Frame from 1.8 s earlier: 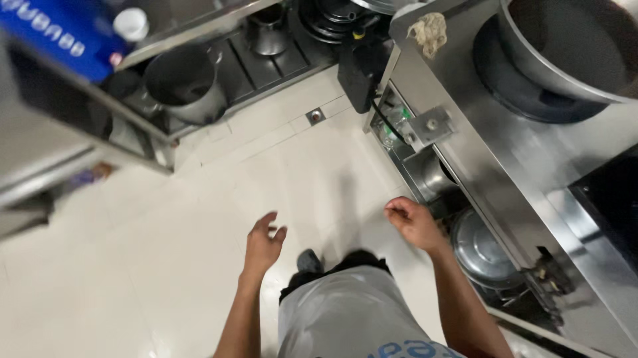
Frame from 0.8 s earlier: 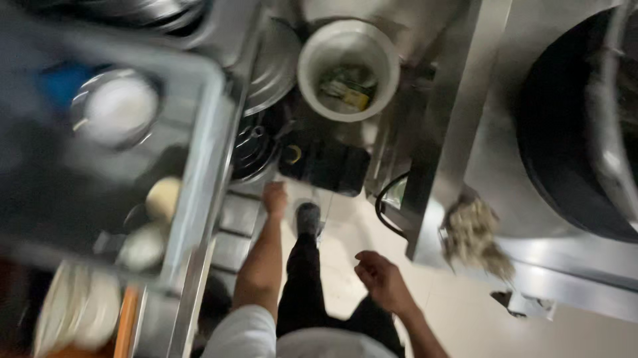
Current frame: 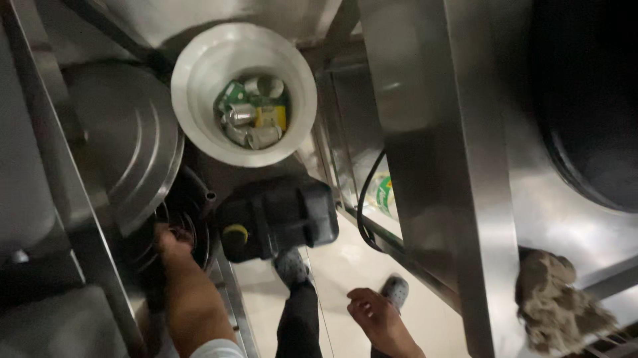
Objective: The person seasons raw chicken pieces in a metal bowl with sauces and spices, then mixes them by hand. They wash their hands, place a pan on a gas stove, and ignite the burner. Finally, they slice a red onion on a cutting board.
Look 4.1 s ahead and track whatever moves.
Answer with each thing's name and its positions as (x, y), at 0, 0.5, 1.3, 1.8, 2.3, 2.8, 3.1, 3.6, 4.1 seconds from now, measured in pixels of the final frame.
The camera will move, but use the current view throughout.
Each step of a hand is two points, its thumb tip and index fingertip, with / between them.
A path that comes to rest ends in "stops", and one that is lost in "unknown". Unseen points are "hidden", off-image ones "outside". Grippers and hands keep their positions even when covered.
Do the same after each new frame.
silver metal wok pan: (179, 224) (169, 243) (454, 319) outside outside outside outside outside outside
left hand: (162, 221)/(170, 224) (191, 285)/(197, 294) outside outside outside outside outside outside outside
right hand: (353, 307)/(352, 299) outside outside outside outside outside outside outside outside

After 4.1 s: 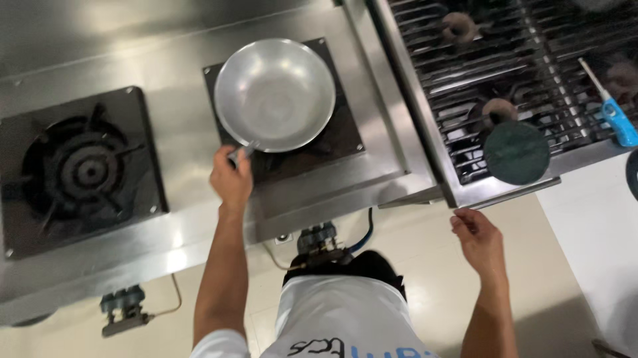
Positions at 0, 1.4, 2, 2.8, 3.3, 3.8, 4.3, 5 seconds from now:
silver metal wok pan: (275, 95) (292, 119) stops
blue long-neck gas lighter: (614, 114) (446, 140) (335, 166) (323, 155) (325, 150) (382, 168) (391, 139) (372, 134)
gas burner valve handle: (302, 263) (302, 263) (316, 257) (318, 253) (320, 256) stops
left hand: (243, 149)/(232, 146) (306, 263)/(302, 264) (313, 245)/(307, 253) stops
right hand: (456, 216)/(458, 211) (455, 164)/(446, 146) (344, 182)/(339, 165) (331, 172)/(325, 161) (333, 168)/(328, 152) (394, 196)/(391, 181) (394, 164)/(400, 146) (373, 160)/(381, 140)

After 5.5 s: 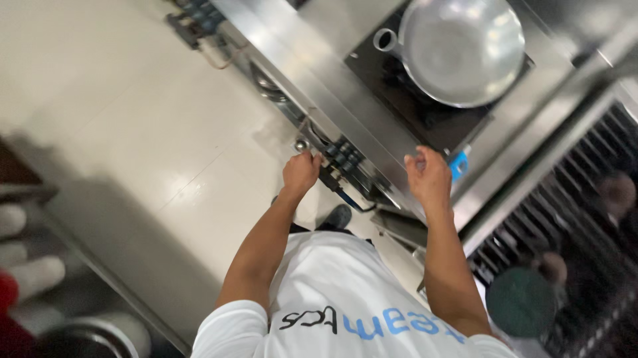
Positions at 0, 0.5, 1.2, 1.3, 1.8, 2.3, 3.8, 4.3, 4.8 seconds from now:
left hand: (319, 155)/(310, 161) (204, 183)/(207, 194) (10, 307)/(19, 315) outside/(7, 340) outside outside outside outside outside
right hand: (408, 159)/(419, 149) (294, 160)/(299, 146) (19, 201)/(21, 185) outside outside outside outside outside outside

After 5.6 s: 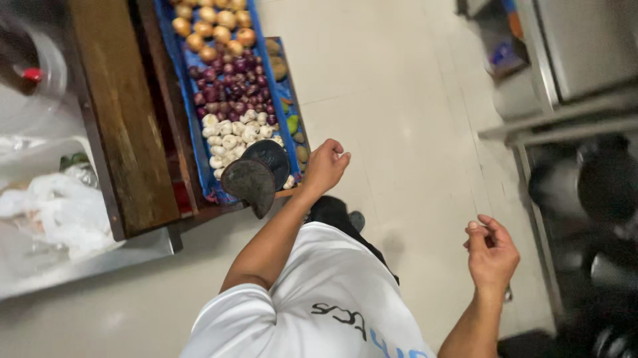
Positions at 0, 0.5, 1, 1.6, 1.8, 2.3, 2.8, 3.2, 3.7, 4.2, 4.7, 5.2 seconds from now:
small red onion: hidden hidden (228, 54) (262, 71) (268, 115) (287, 254) outside outside outside outside outside outside
left hand: (348, 155)/(338, 152) (273, 75)/(265, 72) (245, 56)/(238, 53) (263, 62)/(260, 65) (286, 110)/(287, 115) (266, 254)/(273, 244) outside outside outside outside outside outside
right hand: (472, 224)/(480, 217) (411, 84)/(411, 79) (382, 34)/(382, 33) (385, 28)/(382, 22) (410, 68)/(404, 63) (400, 151)/(409, 147) (214, 311)/(210, 298) (4, 340)/(10, 320) outside outside outside outside

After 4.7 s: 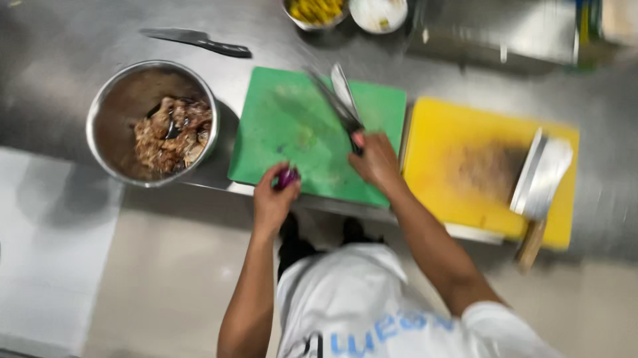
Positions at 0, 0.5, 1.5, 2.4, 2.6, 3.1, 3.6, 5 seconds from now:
small red onion: (287, 178) (331, 133) (343, 134) (329, 130) (333, 136) (336, 143) (337, 143) (299, 146)
knife with red and black handle: (350, 123) (444, 164) (363, 159) (353, 131) (359, 141) (354, 160) (349, 148) (384, 145)
santoku knife with black riveted handle: (345, 94) (458, 148) (477, 170) stops
left hand: (297, 180)/(287, 162) (326, 142)/(324, 116) (344, 140)/(344, 121) (332, 140)/(334, 116) (334, 145)/(334, 122) (331, 148)/(337, 128) (331, 147)/(337, 127) (347, 141)/(345, 125)
right hand: (354, 156)/(362, 144) (425, 184)/(441, 185) (364, 193)/(368, 162) (354, 162)/(357, 133) (357, 170)/(364, 140) (356, 191)/(358, 158) (349, 180)/(353, 148) (382, 170)/(393, 139)

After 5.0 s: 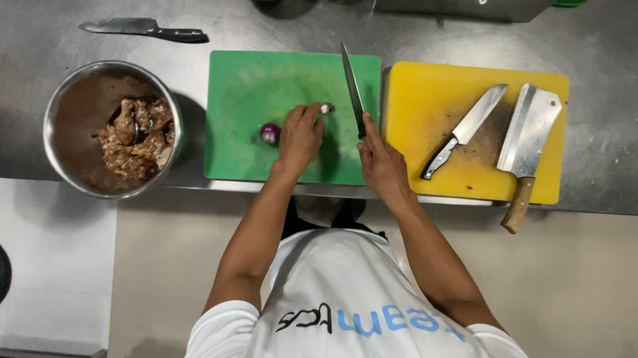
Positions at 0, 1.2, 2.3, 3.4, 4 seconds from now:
small red onion: (269, 133) (269, 133) (269, 133) (307, 141) (309, 139)
knife with red and black handle: (360, 121) outside (557, 189) (328, 157) (318, 162)
trimmed onion ends: (326, 108) outside hidden hidden hidden
left hand: (322, 120)/(317, 104) outside (378, 159)/(365, 138) (303, 152)/(292, 138) (301, 151)/(297, 139)
right hand: (362, 148)/(369, 113) outside (549, 213)/(553, 190) (339, 182)/(330, 147) (336, 192)/(320, 162)

